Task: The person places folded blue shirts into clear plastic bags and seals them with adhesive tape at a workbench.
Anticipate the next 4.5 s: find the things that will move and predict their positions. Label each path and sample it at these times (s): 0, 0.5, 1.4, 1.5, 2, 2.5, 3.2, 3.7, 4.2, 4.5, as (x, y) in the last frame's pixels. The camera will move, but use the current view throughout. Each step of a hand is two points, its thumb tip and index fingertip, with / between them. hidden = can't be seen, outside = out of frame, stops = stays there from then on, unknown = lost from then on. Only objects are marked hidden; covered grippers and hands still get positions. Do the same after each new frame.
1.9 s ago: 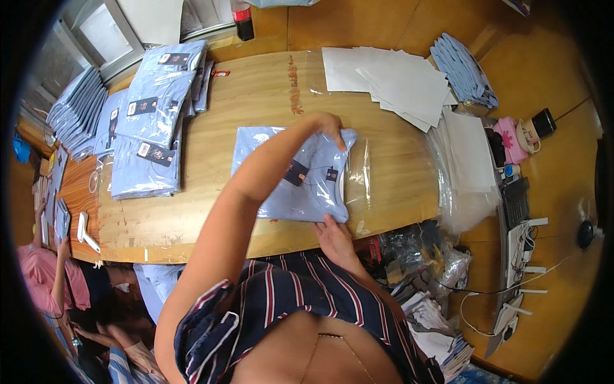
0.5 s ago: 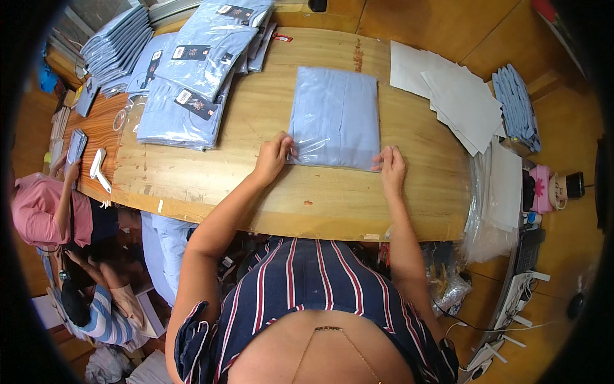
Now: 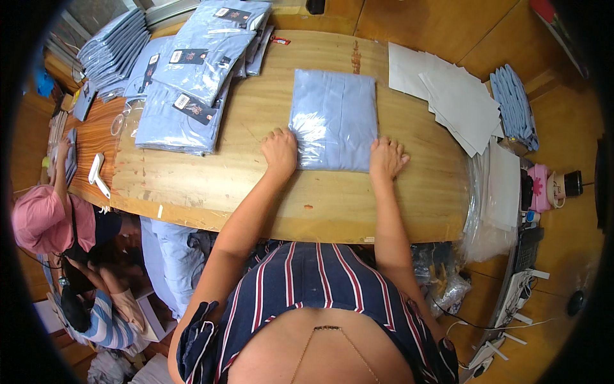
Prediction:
bagged blue shirt: (334, 120) (332, 121) (337, 180) (335, 184) (332, 191) (334, 190) (328, 184) (322, 184) stops
white paper sheets: (449, 92) (449, 92) (449, 92) (449, 92) (449, 92) (449, 92) (449, 92) (452, 80) (471, 81) (456, 91)
left hand: (287, 137)/(284, 134) (299, 149)/(282, 128) (309, 124)/(290, 110) (328, 139)/(315, 117) (343, 167)/(339, 144) (341, 167)/(338, 147) (332, 157)/(329, 136) (327, 157)/(324, 137) unknown
right hand: (377, 140)/(381, 140) (376, 151)/(385, 137) (389, 130)/(403, 119) (367, 129)/(384, 115) (347, 146)/(351, 131) (346, 146)/(351, 132) (421, 129)/(431, 138) (462, 95)/(471, 104) (485, 115)/(484, 114) (493, 139)/(494, 142)

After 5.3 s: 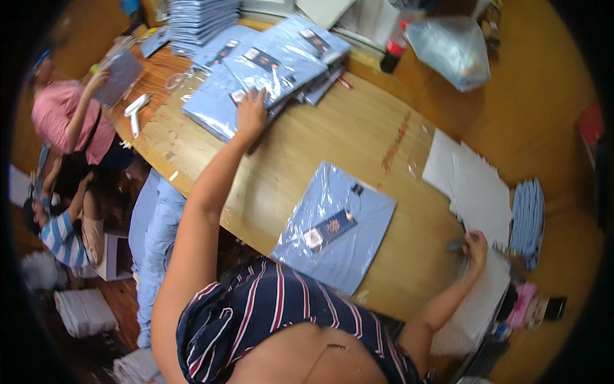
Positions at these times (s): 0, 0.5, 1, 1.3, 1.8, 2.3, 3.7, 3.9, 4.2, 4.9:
bagged blue shirt: (335, 227) (338, 232) (425, 208) (400, 132) (378, 129) stops
bagged blue shirt: (271, 67) (293, 137) (316, 209) (318, 210) (328, 211) (343, 224) (345, 218) (341, 219) (354, 224) (353, 218)
bagged blue shirt: (221, 106) (221, 106) (221, 106) (236, 108) (240, 183) (252, 192) hidden hidden hidden hidden
bagged blue shirt: hidden hidden hidden hidden (230, 101) (230, 101) (246, 189) (251, 179) (251, 179) hidden
bagged blue shirt: (309, 43) (309, 43) (309, 43) (309, 43) (309, 43) (309, 43) (309, 43) (309, 43) (296, 69) (249, 187)
black thread snips: (457, 246) (442, 259) stops
left hand: (266, 112)/(267, 88) (319, 151)/(327, 127) (293, 200)/(297, 175) (222, 141)/(233, 120) (275, 205)/(271, 181) (241, 127)/(234, 126) (203, 216)/(185, 200) (201, 184)/(191, 171) (278, 81)/(271, 85) (215, 169)/(216, 167)
right hand: (468, 238)/(473, 234) (367, 251)/(373, 244) (462, 214)/(465, 204) (440, 169)/(449, 168) (342, 245)/(368, 227) (380, 251)/(405, 235) (283, 193)/(290, 185) (308, 192)/(320, 178) (345, 209)/(349, 190) (294, 179)/(296, 172)

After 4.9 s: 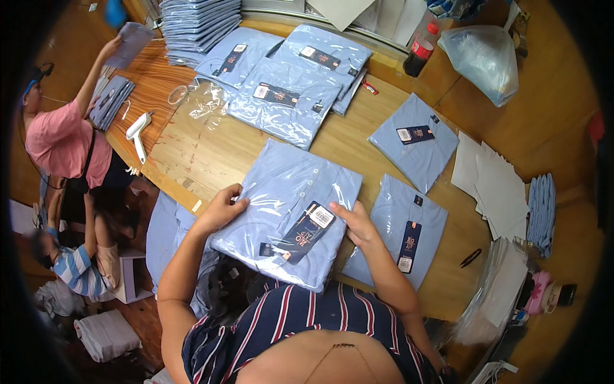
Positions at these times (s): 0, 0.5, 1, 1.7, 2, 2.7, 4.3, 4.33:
bagged blue shirt: (288, 213) (293, 211) (290, 212) (312, 144) (315, 147) hidden hidden hidden
bagged blue shirt: (284, 101) (284, 98) (245, 71) (280, 207) (284, 202) hidden hidden hidden
bagged blue shirt: (324, 56) (324, 56) (324, 56) (324, 56) (325, 57) (288, 158) (379, 133) (376, 143)
left hand: (247, 197)/(246, 194) (246, 93)/(246, 97) (178, 33)/(189, 31) (254, 176)/(253, 160) (251, 197)/(248, 172) (218, 162)/(246, 165) (282, 254)/(284, 220) (281, 254)/(285, 222)
right hand: (335, 201)/(332, 190) (323, 206)/(334, 195) (352, 196)/(352, 184) (331, 188)/(350, 169) (347, 85)/(352, 87) (344, 79)/(332, 68) (373, 256)/(389, 221) (375, 258)/(389, 226)

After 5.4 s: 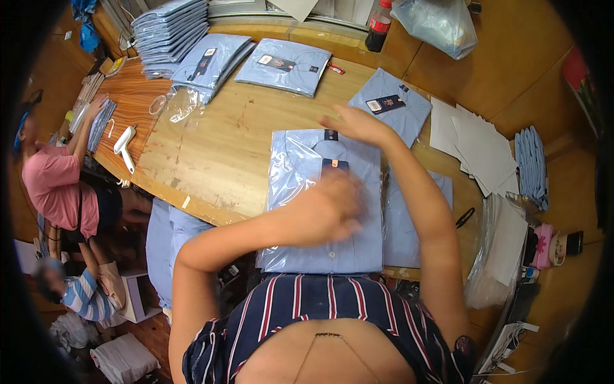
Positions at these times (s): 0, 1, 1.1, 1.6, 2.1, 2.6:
bagged blue shirt: (324, 200) (318, 162) (319, 164) (317, 168) (321, 161) (327, 193)
left hand: (352, 230)/(357, 207) (385, 266)/(400, 263) (381, 270)/(394, 267) (384, 272)/(395, 264) (376, 269)/(381, 262) (267, 198)/(266, 190)
right hand: (318, 123)/(328, 105) (286, 167)/(294, 149) (285, 166)/(293, 149) (285, 167)/(293, 152) (286, 162)/(290, 148) (350, 204)/(372, 189)

